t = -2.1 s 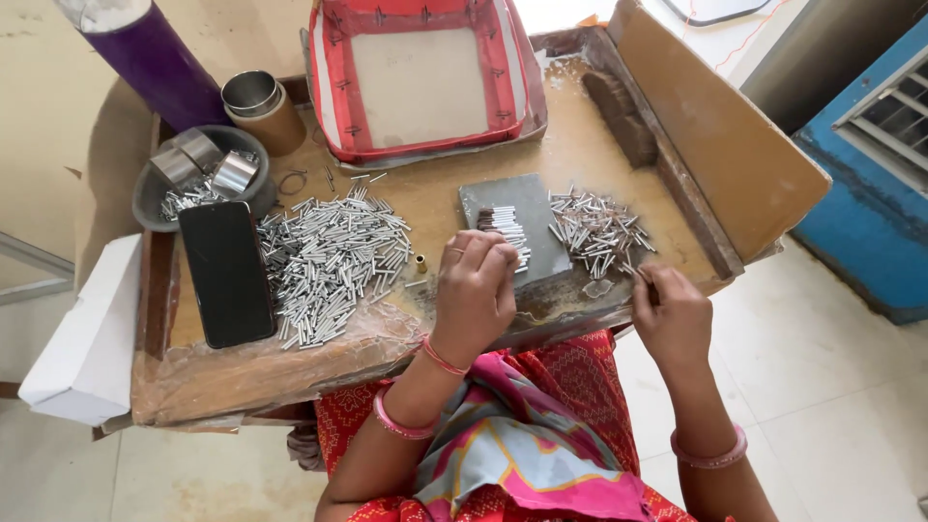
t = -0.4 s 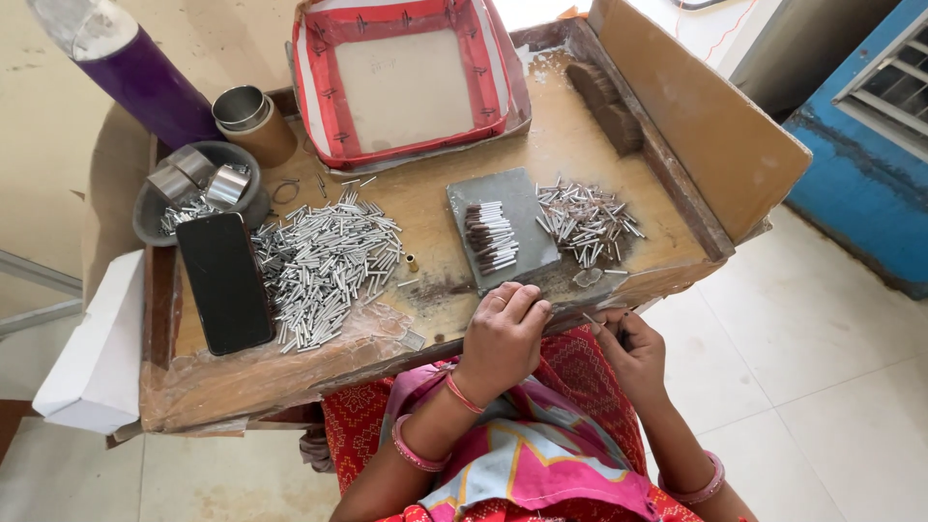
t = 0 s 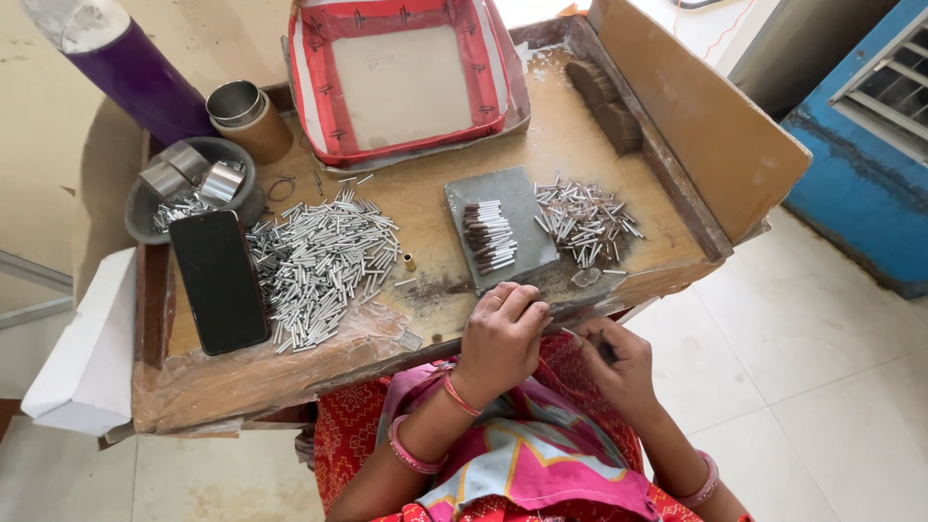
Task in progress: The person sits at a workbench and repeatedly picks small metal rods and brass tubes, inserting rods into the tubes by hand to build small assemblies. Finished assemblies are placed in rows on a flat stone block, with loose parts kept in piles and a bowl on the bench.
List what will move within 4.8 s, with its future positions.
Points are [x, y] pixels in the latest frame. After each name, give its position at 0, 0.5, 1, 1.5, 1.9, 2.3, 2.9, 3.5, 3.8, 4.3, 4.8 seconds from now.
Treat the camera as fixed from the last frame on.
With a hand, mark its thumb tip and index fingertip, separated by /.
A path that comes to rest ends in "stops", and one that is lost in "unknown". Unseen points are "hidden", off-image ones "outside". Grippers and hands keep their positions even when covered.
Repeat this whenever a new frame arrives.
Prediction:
small silver metal tube: [570, 334] [549, 341] hidden hidden hidden [580, 337] [579, 330] [560, 316] [565, 313] [555, 323] [556, 318]
bunch of dark brown bristles: [606, 351] [583, 357] [553, 378] [578, 367] [602, 357] [628, 346] [614, 348] hidden hidden hidden hidden
left hand: [546, 321]/[544, 310] [545, 323]/[545, 310] [545, 322]/[546, 307] [541, 323]/[546, 304] [543, 317]/[544, 303] [555, 314]/[556, 297] [572, 331]/[574, 325] [555, 312]/[551, 307] [561, 318]/[556, 313] [563, 324]/[554, 321] [548, 319]/[543, 313]
right hand: [579, 339]/[581, 335] [561, 348]/[559, 337] [534, 378]/[533, 368] [511, 388]/[505, 365] [519, 394]/[515, 376] [599, 347]/[597, 342] [585, 334]/[588, 327] [590, 342]/[571, 312] [583, 338]/[579, 301] [578, 344]/[569, 302] [590, 341]/[573, 320]

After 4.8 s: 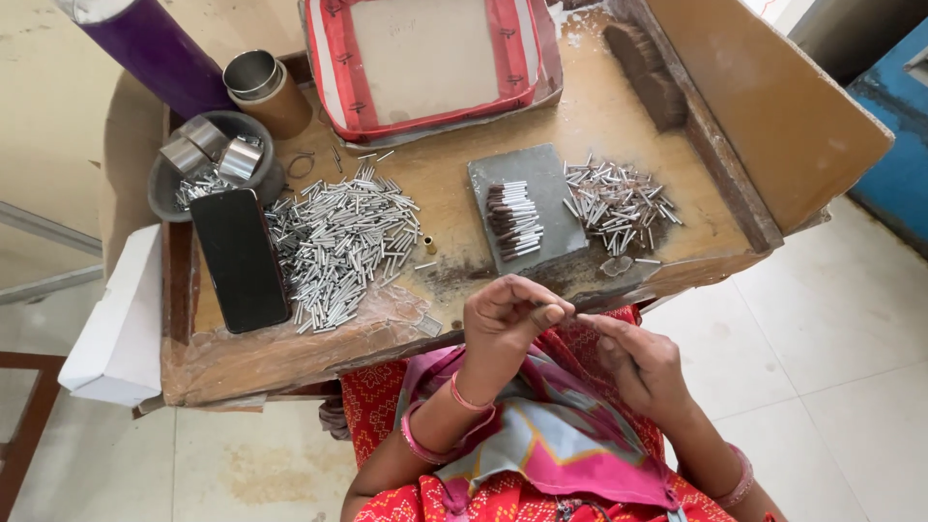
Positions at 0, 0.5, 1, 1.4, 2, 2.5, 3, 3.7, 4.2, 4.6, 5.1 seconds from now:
small silver metal tube: [571, 313] [591, 330] [594, 332] [582, 342] [579, 367] [571, 367] [561, 355] [511, 226] hidden hidden hidden
small silver metal tube: hidden hidden hidden hidden hidden hidden hidden [648, 255] [578, 257] [570, 278] [575, 311]
bunch of dark brown bristles: hidden [625, 352] [628, 361] [624, 376] [620, 398] [603, 390] [599, 377] [667, 273] [617, 327] [604, 306] [605, 322]
left hand: [563, 315]/[558, 309] [583, 326]/[585, 320] [589, 331]/[585, 323] [577, 338]/[580, 336] [574, 364]/[574, 364] [565, 365]/[559, 359] [554, 355]/[548, 345] [519, 255]/[517, 239] [560, 277]/[570, 261] [558, 279]/[552, 272] [558, 316]/[567, 309]
right hand: [606, 338]/[590, 316] [596, 336]/[602, 331] [598, 342]/[600, 333] [571, 372]/[575, 356] [586, 379]/[590, 371] [575, 370]/[574, 366] [569, 356]/[572, 355] [644, 259]/[653, 255] [598, 268]/[582, 263] [580, 291]/[575, 274] [580, 316]/[583, 311]

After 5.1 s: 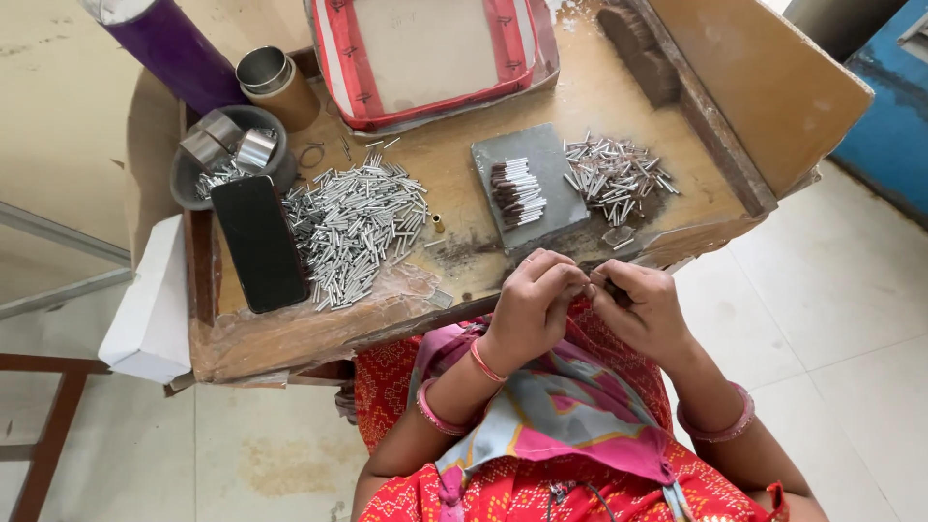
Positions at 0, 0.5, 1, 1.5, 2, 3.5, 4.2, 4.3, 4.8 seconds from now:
small silver metal tube: [587, 283] [558, 272] [558, 286] [578, 290] [570, 289] [518, 192] hidden hidden hidden
small silver metal tube: hidden hidden hidden hidden hidden [632, 247] [598, 268] [603, 278] [589, 277]
bunch of dark brown bristles: [618, 293] [615, 298] [612, 302] [608, 307] [609, 311] hidden [643, 280] [644, 286] hidden
left hand: [572, 288]/[580, 280] [544, 263]/[545, 261] [550, 276]/[545, 273] [563, 284]/[562, 278] [561, 283]/[562, 281] [532, 222]/[524, 203] [582, 255]/[579, 257] [589, 267]/[578, 268] [583, 274]/[585, 271]
right hand: [592, 289]/[596, 284] [590, 294]/[571, 266] [576, 296]/[564, 258] [578, 296]/[578, 282] [582, 301]/[587, 294] [640, 251]/[633, 236] [611, 267]/[607, 266] [613, 271]/[611, 272] [609, 291]/[600, 284]

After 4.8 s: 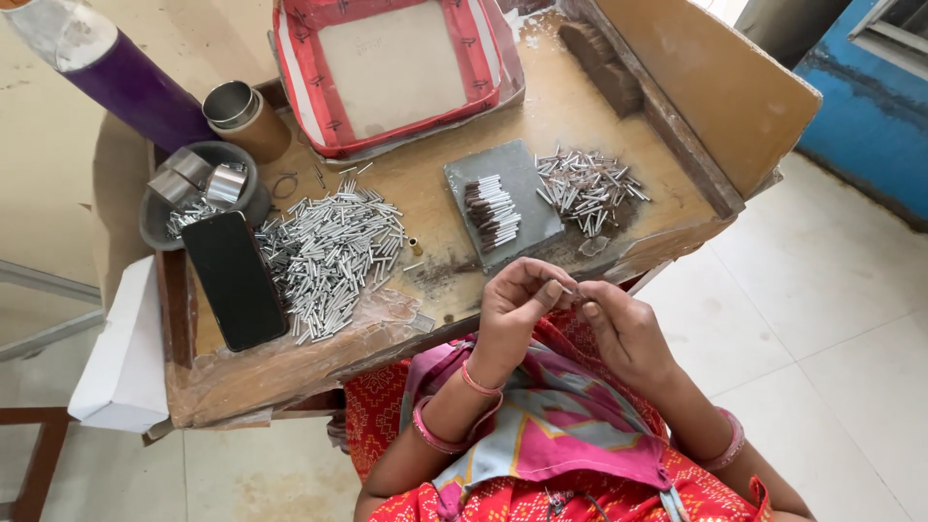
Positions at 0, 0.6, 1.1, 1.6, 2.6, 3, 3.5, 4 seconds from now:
small silver metal tube: [567, 290] [570, 305] [576, 310] [581, 312] hidden hidden hidden hidden
small silver metal tube: hidden hidden hidden hidden hidden hidden [587, 200] [562, 268]
bunch of dark brown bristles: hidden hidden [610, 328] hidden hidden hidden [611, 220] [591, 282]
left hand: [560, 287]/[562, 284] [559, 297]/[559, 291] [566, 308]/[568, 303] [568, 309]/[566, 300] outside/[490, 513] [450, 493]/[440, 479] [485, 509]/[493, 480] [553, 289]/[552, 275]
right hand: [587, 302]/[578, 296] [584, 311]/[572, 279] [580, 316]/[585, 309] [581, 317]/[581, 311] [601, 212]/[602, 202] [605, 209]/[608, 199] [590, 203]/[597, 200] [574, 274]/[573, 258]

